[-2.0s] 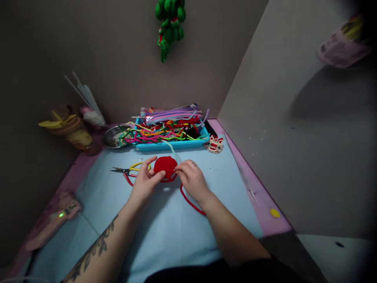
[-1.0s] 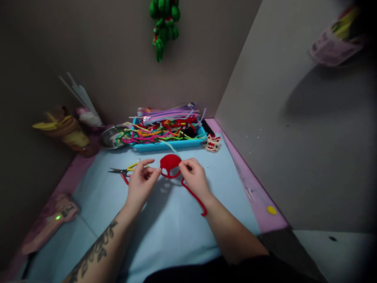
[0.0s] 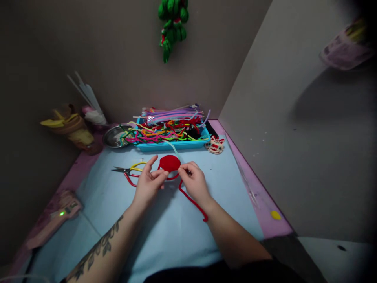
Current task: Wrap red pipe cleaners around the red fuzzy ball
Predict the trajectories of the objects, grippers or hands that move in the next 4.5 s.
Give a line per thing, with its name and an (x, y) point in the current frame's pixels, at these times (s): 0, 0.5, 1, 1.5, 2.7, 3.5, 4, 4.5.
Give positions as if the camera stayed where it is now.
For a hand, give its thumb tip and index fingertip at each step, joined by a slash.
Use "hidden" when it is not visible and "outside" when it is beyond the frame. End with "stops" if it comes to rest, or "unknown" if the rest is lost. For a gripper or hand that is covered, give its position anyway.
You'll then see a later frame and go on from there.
left hand: (169, 171)/(157, 157) (159, 165)/(152, 157) (164, 169)/(157, 159) (162, 168)/(159, 159) (168, 171)/(168, 163) (179, 182)/(177, 176) (168, 172)/(169, 172) (167, 171)/(168, 173)
right hand: (180, 169)/(178, 172) (182, 169)/(180, 173) (181, 170)/(179, 172) (174, 176)/(175, 176) (173, 179)/(167, 179) (181, 167)/(179, 170) (179, 169)/(179, 173) (176, 172)/(176, 175)

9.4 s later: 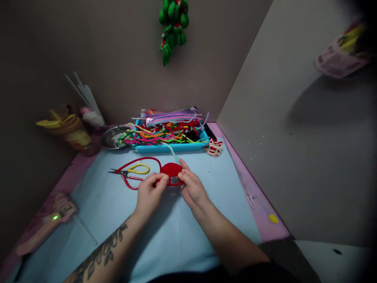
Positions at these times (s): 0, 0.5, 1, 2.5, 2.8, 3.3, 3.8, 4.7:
red fuzzy ball with pipe cleaner tail: (171, 171) (171, 170) (168, 169) (195, 155) (193, 156) (179, 162) (174, 165) (170, 167)
left hand: (167, 177)/(169, 180) (167, 176)/(168, 179) (164, 174)/(166, 176) (149, 173)/(154, 172) (142, 167)/(146, 164) (125, 160)/(119, 149) (171, 182)/(170, 183) (172, 178)/(162, 176)
right hand: (177, 172)/(175, 171) (177, 171)/(177, 176) (175, 177)/(175, 175) (202, 158)/(201, 162) (200, 159)/(200, 162) (184, 170)/(185, 173) (180, 175)/(179, 177) (175, 177)/(177, 174)

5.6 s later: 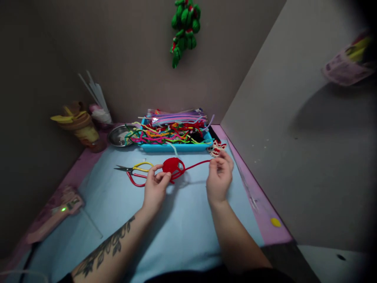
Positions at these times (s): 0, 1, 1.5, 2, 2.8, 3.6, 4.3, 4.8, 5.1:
left hand: (170, 172)/(162, 166) (167, 170)/(159, 165) (173, 174)/(163, 161) (176, 178)/(168, 161) (172, 176)/(166, 166) (178, 176)/(174, 176) (176, 178)/(174, 175) (177, 176)/(176, 169) (174, 171)/(171, 166)
right hand: (213, 161)/(211, 162) (170, 180)/(170, 184) (174, 175)/(177, 179) (176, 174)/(177, 169) (181, 173)/(185, 171) (185, 175)/(185, 173) (185, 173)/(184, 178) (184, 171)/(181, 174) (182, 173)/(179, 173)

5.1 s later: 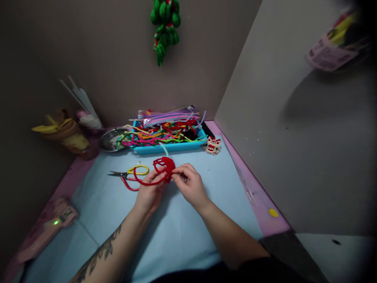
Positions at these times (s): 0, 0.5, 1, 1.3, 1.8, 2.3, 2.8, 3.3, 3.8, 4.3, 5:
red fuzzy ball with pipe cleaner tail: (166, 167) (166, 166) (167, 166) (168, 166) (168, 167) (170, 180) (171, 181) stops
left hand: (166, 173)/(165, 168) (168, 176)/(166, 169) (168, 175)/(167, 172) (170, 178)/(167, 175) (169, 177)/(167, 174) (172, 178)/(171, 179) (175, 184)/(171, 176) (174, 184)/(172, 187) (172, 182)/(168, 186) (171, 180)/(167, 183) (169, 177)/(166, 171)
right hand: (175, 175)/(172, 174) (175, 175)/(172, 179) (174, 176)/(173, 181) (174, 175)/(176, 181) (175, 177)/(169, 172) (178, 175)/(175, 177) (181, 171)/(179, 173) (189, 164)/(189, 167) (185, 168)/(179, 167) (176, 172)/(176, 175) (175, 172)/(177, 176)

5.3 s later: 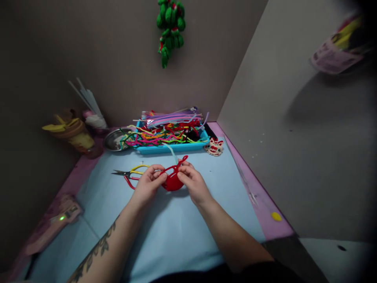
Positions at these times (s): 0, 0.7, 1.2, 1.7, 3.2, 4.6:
red fuzzy ball with pipe cleaner tail: (173, 182) (170, 193) (170, 193) (170, 186) (164, 172) (171, 169)
left hand: (168, 174)/(164, 170) (172, 180)/(169, 174) (173, 180)/(170, 177) (171, 177)/(167, 176) (158, 167)/(154, 162) (175, 181)/(157, 163)
right hand: (177, 173)/(177, 172) (171, 181)/(171, 181) (172, 180)/(173, 180) (175, 176)/(178, 177) (177, 170)/(179, 172) (174, 174)/(175, 177)

